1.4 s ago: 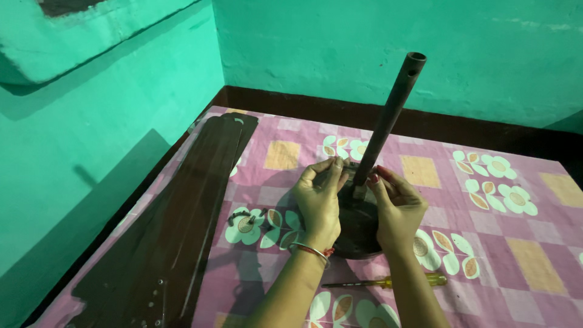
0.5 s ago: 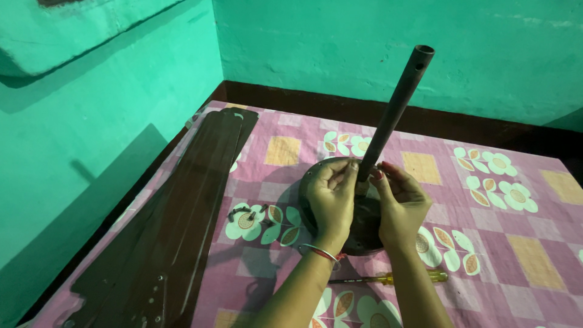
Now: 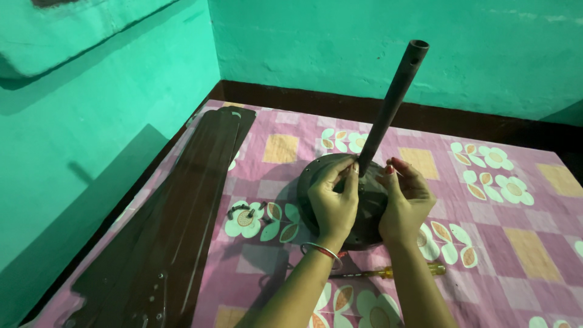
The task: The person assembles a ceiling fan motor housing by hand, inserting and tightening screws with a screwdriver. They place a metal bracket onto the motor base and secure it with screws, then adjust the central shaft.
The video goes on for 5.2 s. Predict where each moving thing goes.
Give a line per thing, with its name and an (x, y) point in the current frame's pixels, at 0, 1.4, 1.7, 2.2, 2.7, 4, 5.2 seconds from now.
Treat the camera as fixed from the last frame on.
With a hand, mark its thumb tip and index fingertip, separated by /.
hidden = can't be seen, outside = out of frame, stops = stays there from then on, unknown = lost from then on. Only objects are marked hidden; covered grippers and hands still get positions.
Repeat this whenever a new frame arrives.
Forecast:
small metal nut: (389, 163) (382, 170) (382, 169) (390, 166) (386, 164) (374, 162) (374, 164)
left hand: (355, 166)/(353, 159) (362, 169)/(360, 162) (365, 169)/(356, 155) (367, 171)/(347, 147) (365, 179)/(356, 162) (358, 182)/(353, 160) (361, 183)/(353, 162)
right hand: (390, 171)/(393, 161) (381, 177)/(386, 165) (382, 177)/(386, 165) (391, 175)/(395, 161) (386, 170)/(387, 157) (376, 169)/(373, 158) (376, 172)/(376, 158)

